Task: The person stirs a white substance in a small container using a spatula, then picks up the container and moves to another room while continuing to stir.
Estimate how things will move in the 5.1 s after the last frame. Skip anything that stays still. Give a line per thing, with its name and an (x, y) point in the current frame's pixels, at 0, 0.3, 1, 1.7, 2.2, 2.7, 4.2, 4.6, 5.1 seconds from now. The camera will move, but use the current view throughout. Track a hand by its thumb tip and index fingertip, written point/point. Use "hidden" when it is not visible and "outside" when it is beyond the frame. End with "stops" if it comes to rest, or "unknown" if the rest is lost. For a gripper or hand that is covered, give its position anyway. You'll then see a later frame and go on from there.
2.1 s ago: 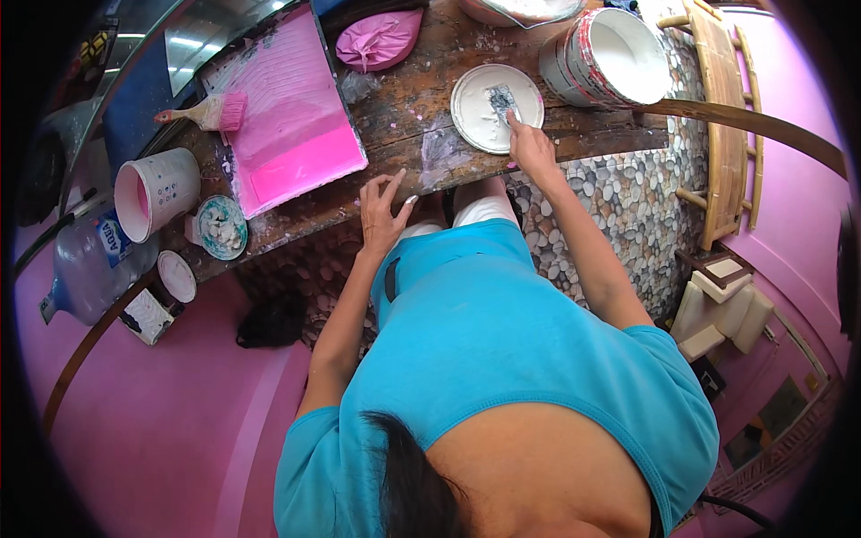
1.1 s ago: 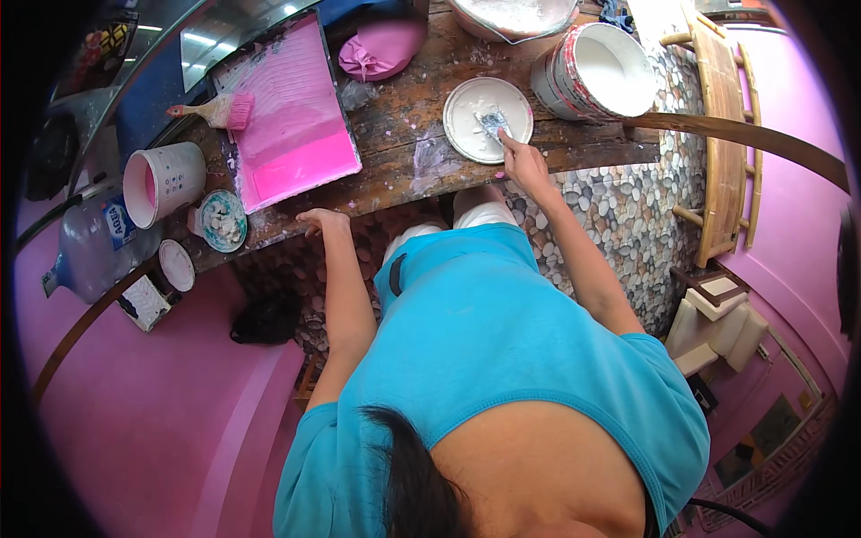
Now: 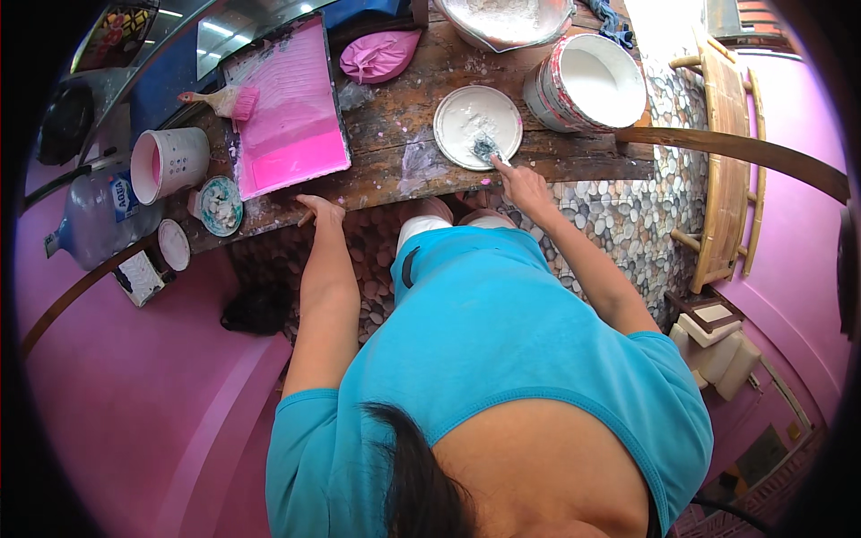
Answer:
paint-stained metal spatula: (494, 159) (492, 146) (497, 155) (517, 154) (497, 133) (491, 146) (513, 132) (507, 134) (490, 146)
left hand: (293, 196)/(302, 226) (294, 194)/(301, 226) (296, 193)/(299, 228) (303, 200)/(303, 231) (442, 163)/(420, 125) (448, 171)/(436, 120) (447, 174)/(438, 119) stops
right hand: (504, 176)/(490, 157) (505, 159)/(492, 144) (510, 172)/(495, 154) (527, 167)/(516, 154) (506, 150)/(499, 136) (497, 165)/(490, 148) (513, 145)/(513, 131) (511, 148)/(509, 132) (492, 160)/(490, 142)

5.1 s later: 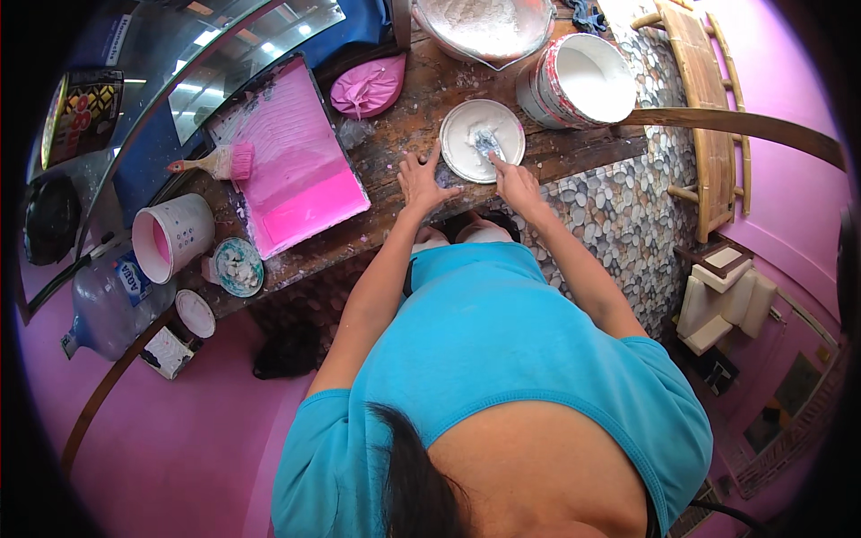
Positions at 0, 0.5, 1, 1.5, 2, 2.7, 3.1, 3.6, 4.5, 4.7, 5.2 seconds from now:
paint-stained metal spatula: (492, 155) (487, 130) (480, 129) (476, 153) (483, 160) (489, 147) (500, 161) (498, 172) (500, 176) (498, 170) (506, 178)
right hand: (498, 169)/(491, 150) (495, 142)/(486, 129) (489, 139)/(480, 129) (489, 163)/(476, 152) (492, 178)/(482, 160) (501, 161)/(490, 144) (505, 175)/(498, 157) (506, 189)/(497, 172) (509, 191)/(498, 175) (507, 184)/(496, 168) (515, 191)/(503, 178)

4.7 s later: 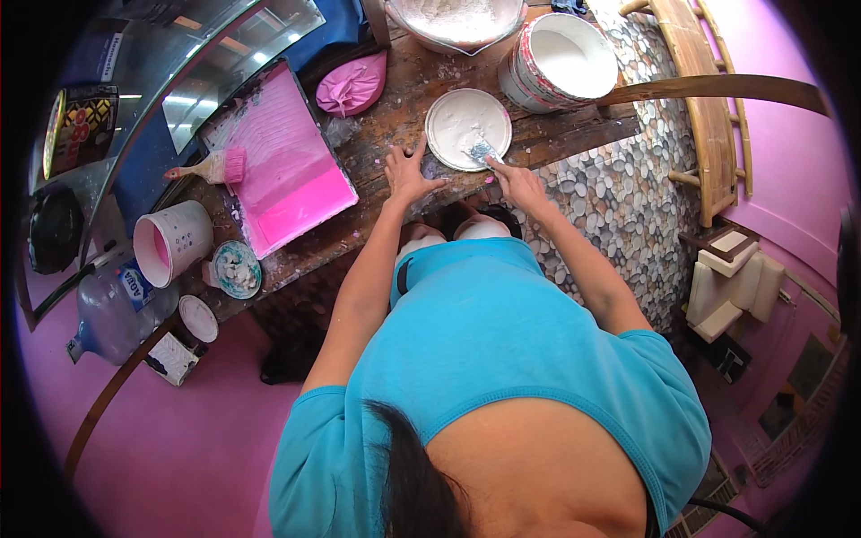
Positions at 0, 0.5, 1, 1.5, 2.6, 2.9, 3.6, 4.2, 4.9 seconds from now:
paint-stained metal spatula: (490, 160) (498, 167) (491, 142) (488, 149) (471, 160) (473, 151) (479, 148) (483, 113) (467, 129)
right hand: (500, 173)/(488, 158) (508, 179)/(496, 168) (496, 156)/(491, 142) (493, 161)/(485, 147) (481, 176)/(471, 160) (485, 171)/(473, 152) (491, 163)/(480, 146) (501, 129)/(485, 110) (488, 144)/(469, 128)

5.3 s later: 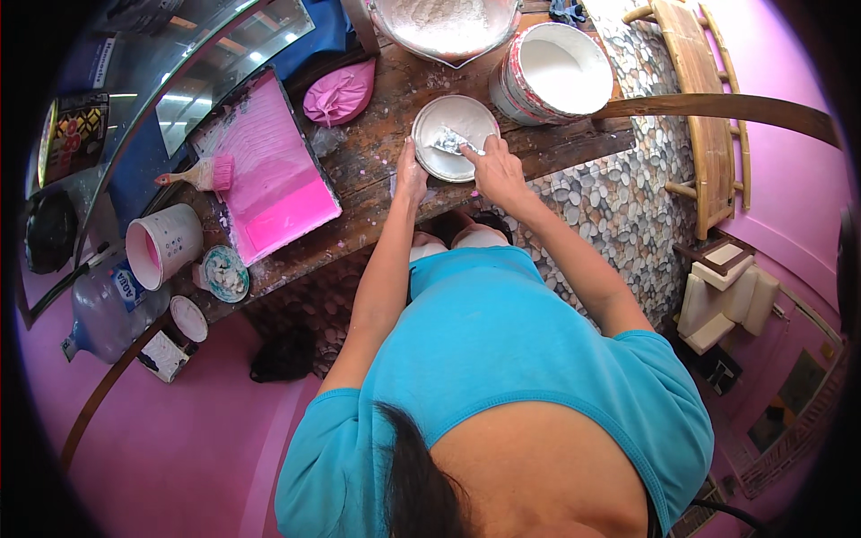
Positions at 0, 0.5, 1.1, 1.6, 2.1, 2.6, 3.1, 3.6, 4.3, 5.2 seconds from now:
round white lid with paste: (455, 139) (459, 143) (488, 180) (549, 235) (608, 224) (557, 187) (441, 162) stops
paint-stained metal spatula: (460, 147) (486, 153) (527, 221) (563, 269) (617, 265) (593, 211) (503, 189) (480, 177) (461, 172) (456, 177)
left hand: (409, 137)/(423, 130) (410, 148)/(419, 137) (435, 161)/(455, 158) (519, 194)/(529, 199) (584, 187)/(589, 194) (510, 179)/(521, 172) (393, 166)/(402, 155) (411, 170)/(396, 159) (438, 207)/(400, 162) (437, 205)/(395, 161)
right hand: (480, 167)/(465, 149) (507, 172)/(492, 153) (542, 236)/(533, 219) (552, 297)/(564, 281) (613, 284)/(620, 269) (598, 238)/(599, 212) (516, 208)/(506, 192) (490, 199)/(481, 180) (472, 190)/(464, 173) (468, 198)/(458, 178)

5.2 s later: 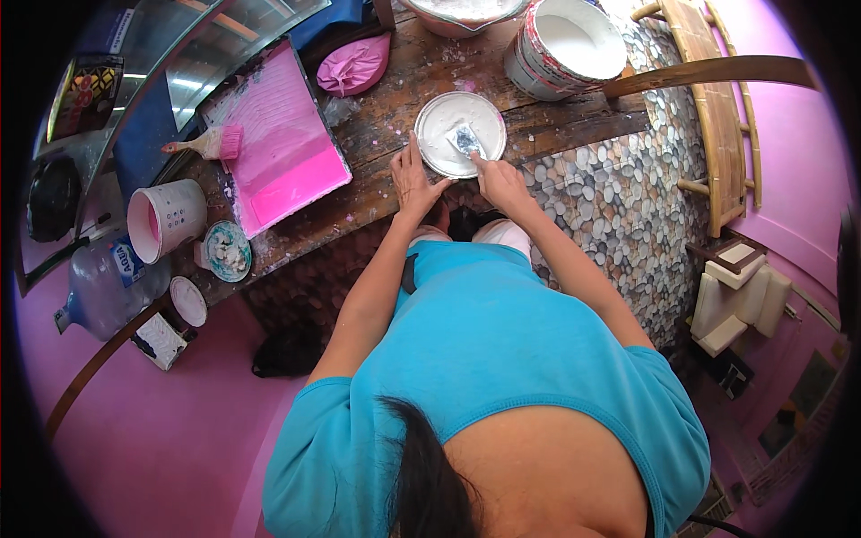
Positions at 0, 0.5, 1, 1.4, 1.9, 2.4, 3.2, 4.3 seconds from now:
paint-stained metal spatula: (472, 151) (485, 142) (476, 148) (460, 155) (468, 145) (462, 157) (464, 176) (460, 178)
left hand: (452, 180)/(410, 132) (453, 181)/(410, 133) (452, 181)/(411, 133) (451, 180)/(411, 132) (451, 181)/(412, 132) (448, 180)/(410, 132) (463, 188)/(472, 197) (465, 195)/(466, 200)
right hand: (484, 172)/(474, 153) (493, 162)/(486, 144) (490, 165)/(480, 151) (477, 178)/(462, 156) (489, 170)/(473, 147) (477, 179)/(463, 155) (477, 184)/(477, 151) (464, 152)/(454, 135)

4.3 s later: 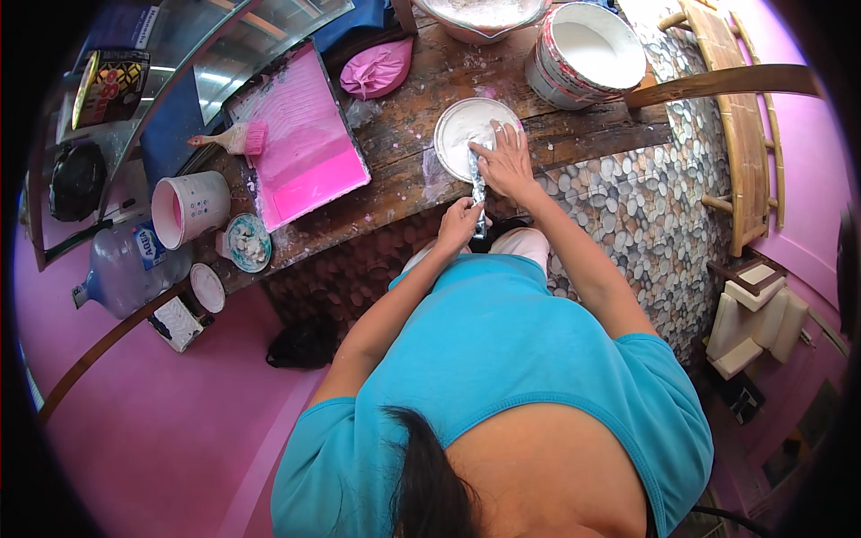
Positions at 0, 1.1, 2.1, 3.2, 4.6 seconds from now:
paint-stained metal spatula: (478, 186) (479, 184) (481, 182) (481, 184) (454, 185)
left hand: (482, 203)/(483, 208) (482, 202)/(485, 208) (484, 204)/(486, 210) (483, 203)/(485, 209) (444, 191)/(456, 200)
right hand: (482, 161)/(473, 143) (489, 168)/(488, 150) (493, 184)/(490, 165) (489, 159)/(483, 139) (474, 187)/(463, 164)

